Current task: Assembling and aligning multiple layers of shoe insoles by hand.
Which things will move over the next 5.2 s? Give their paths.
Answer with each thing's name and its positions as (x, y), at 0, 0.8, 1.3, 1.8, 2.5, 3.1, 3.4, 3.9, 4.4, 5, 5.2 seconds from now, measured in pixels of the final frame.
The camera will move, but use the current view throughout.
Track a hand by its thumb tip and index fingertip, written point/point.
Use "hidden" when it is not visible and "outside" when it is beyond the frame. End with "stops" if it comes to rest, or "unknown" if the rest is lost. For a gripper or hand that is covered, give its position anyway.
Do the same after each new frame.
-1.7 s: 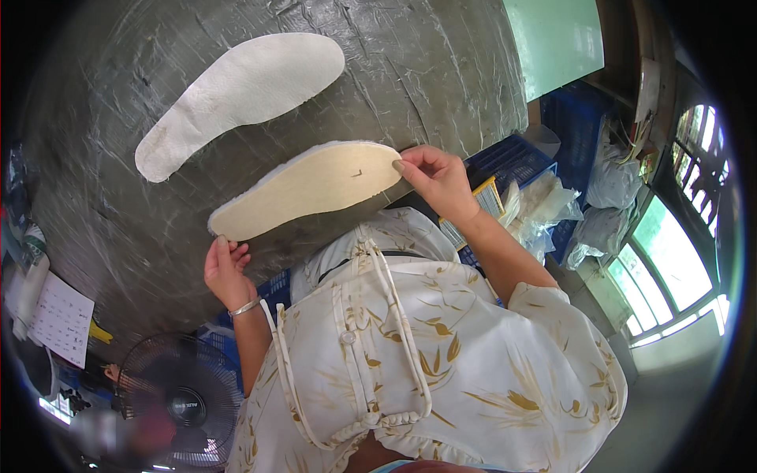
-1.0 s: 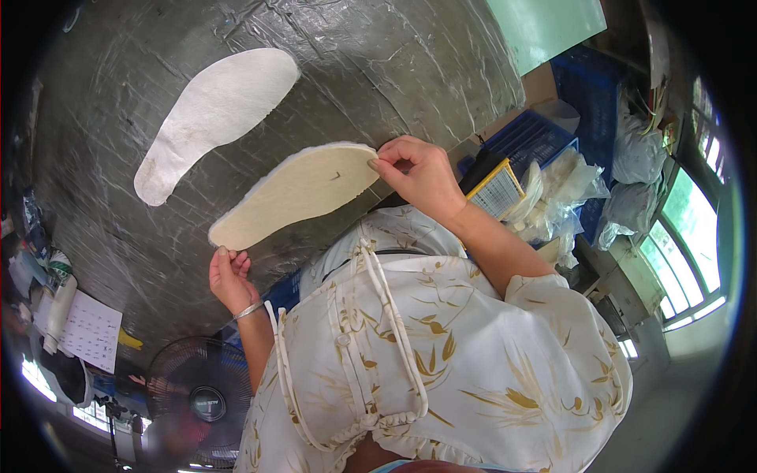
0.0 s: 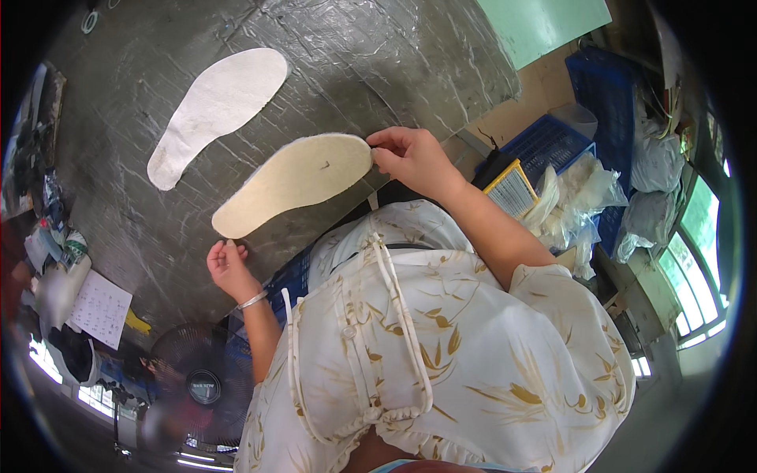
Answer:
cream insole with white fleece layer: (293, 181) (216, 259) (169, 357) (163, 385) (176, 406) (158, 372) (157, 344) (148, 337) (145, 299) (142, 320) (144, 318)
left hand: (229, 240)/(223, 239) (217, 250)/(208, 234) (121, 326)/(118, 302) (100, 355)/(101, 336) (135, 393)/(125, 390) (170, 399)/(105, 392) (171, 337)/(140, 384) (148, 332)/(135, 371) (168, 315)/(163, 375) (149, 325)/(128, 351) (145, 326)/(112, 338)
right hand: (376, 153)/(370, 146) (233, 235)/(203, 216) (180, 382)/(174, 409) (143, 419)/(123, 430) (142, 429)/(128, 425) (141, 353)/(94, 328) (170, 340)/(114, 331) (164, 317)/(114, 318) (159, 247)/(121, 202) (184, 282)/(143, 279) (202, 272)/(159, 291)

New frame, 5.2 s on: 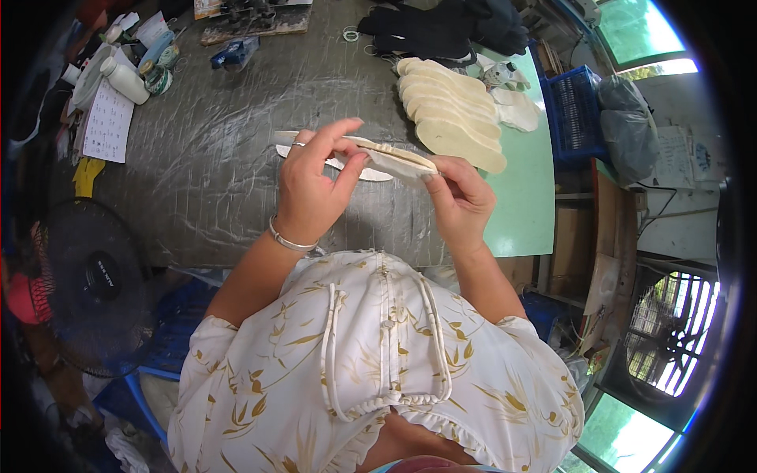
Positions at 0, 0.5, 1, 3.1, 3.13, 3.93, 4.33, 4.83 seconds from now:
cream insole with white fleece layer: (367, 155) (360, 153) (359, 157) (362, 181) (362, 179) (365, 180) (351, 177) (359, 174)
left hand: (361, 156)/(362, 136) (359, 161)/(366, 152) (368, 168)/(376, 160) (379, 192)/(382, 194) (380, 192)/(383, 194) (383, 191)/(386, 189) (380, 195)/(390, 191) (399, 201)/(403, 178)
right hand: (425, 174)/(427, 162) (416, 176)/(419, 147) (421, 174)/(422, 164) (423, 204)/(427, 180) (423, 203)/(426, 179) (416, 201)/(417, 186) (409, 201)/(411, 179) (420, 198)/(421, 189)

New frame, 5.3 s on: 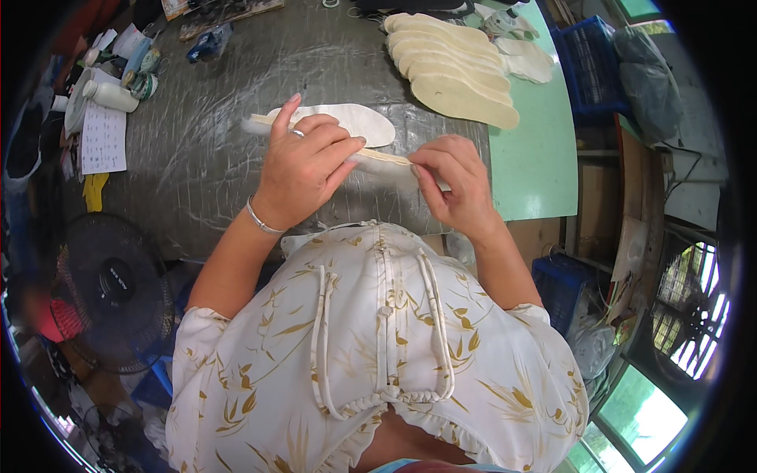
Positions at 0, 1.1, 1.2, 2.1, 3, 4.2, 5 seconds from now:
cream insole with white fleece layer: (349, 154) (352, 138) (353, 133) (393, 143) (379, 152) (376, 155) (382, 164)
left hand: (352, 166)/(360, 145) (360, 176)/(323, 120) (334, 171)/(262, 93) (366, 151)/(371, 141) (380, 155)/(396, 142) (367, 162)/(385, 148) (376, 167)/(388, 151)
right hand: (419, 168)/(417, 160) (413, 162)/(411, 150) (420, 160)/(418, 148) (424, 174)/(430, 146) (438, 170)/(443, 134) (450, 166)/(448, 146) (433, 165)/(433, 153)

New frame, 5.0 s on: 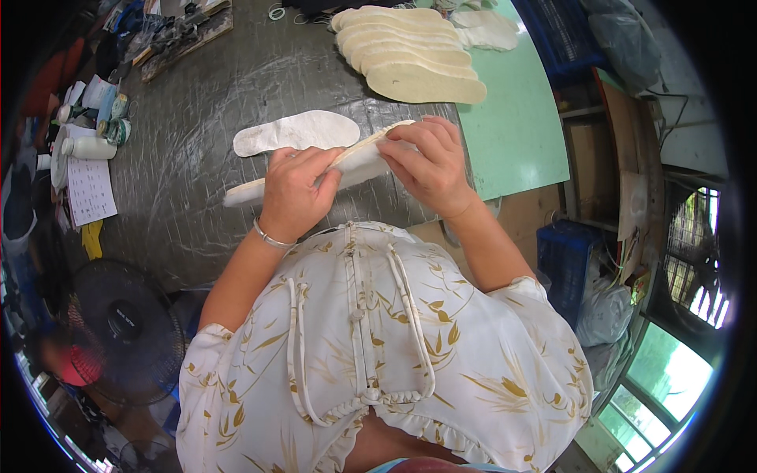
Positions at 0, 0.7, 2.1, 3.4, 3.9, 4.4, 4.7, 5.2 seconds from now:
cream insole with white fleece layer: (337, 168) (338, 183) (343, 179) (362, 198) (361, 202) (368, 203) (370, 199) (346, 179)
left hand: (333, 172)/(342, 154) (343, 164)/(339, 158) (342, 160)/(340, 151) (362, 170)/(364, 177) (363, 176)/(362, 181) (367, 178)/(376, 187) (374, 194)/(379, 181) (362, 184)/(371, 168)
right hand: (391, 158)/(385, 147) (376, 163)/(372, 151) (369, 157)/(368, 149) (381, 172)/(371, 166) (391, 186)/(381, 174) (387, 174)/(383, 166) (393, 170)/(390, 162) (392, 177)/(385, 147)

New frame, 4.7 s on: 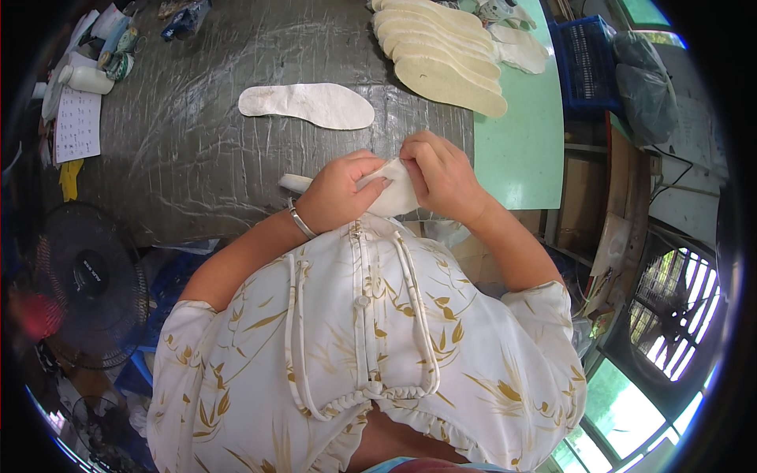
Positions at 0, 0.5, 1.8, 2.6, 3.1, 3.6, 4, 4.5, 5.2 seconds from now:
cream insole with white fleece layer: (378, 189) (359, 164) (367, 175) (315, 123) (328, 135) (356, 144) (361, 140) (356, 142) (349, 136)
left hand: (384, 185)/(391, 172) (375, 173)/(389, 159) (374, 172)/(380, 164) (258, 94)/(283, 73) (316, 122)/(322, 84) (341, 147)/(357, 132) (309, 132)/(319, 120) (310, 133)/(315, 118) (363, 149)/(389, 132)
right hand: (408, 165)/(410, 157) (409, 172)/(412, 141) (412, 176)/(400, 159) (388, 176)/(389, 134) (405, 158)/(401, 144) (396, 168)/(403, 139) (460, 178)/(482, 134) (452, 171)/(461, 145) (429, 185)/(449, 131)

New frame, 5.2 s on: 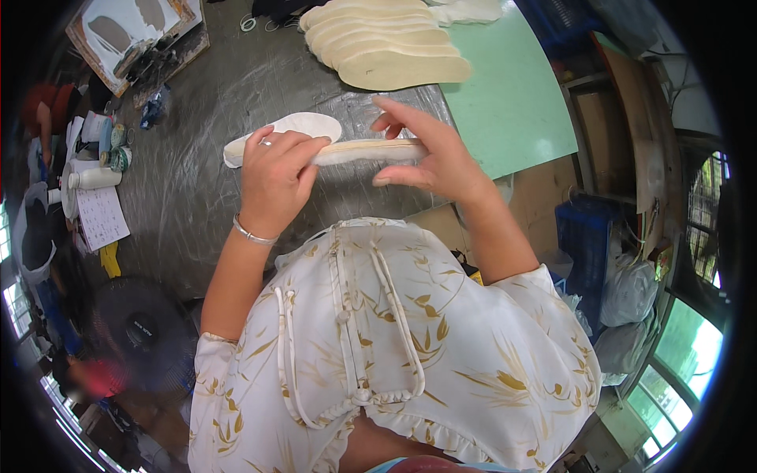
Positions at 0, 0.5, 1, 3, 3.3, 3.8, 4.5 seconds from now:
cream insole with white fleece layer: (331, 153) (350, 142) (312, 165) (261, 396) stops
left hand: (311, 166)/(324, 143) (305, 150)/(317, 134) (315, 156)/(318, 140) (291, 314)/(269, 315) (280, 375)/(264, 384) (306, 414)/(310, 420) (296, 388)/(281, 395)
right hand: (378, 176)/(375, 116) (400, 138)/(395, 108) (363, 148)/(345, 126) (286, 143)/(260, 112) (309, 163)/(274, 137) (279, 375)/(266, 380) (271, 372)/(264, 372)

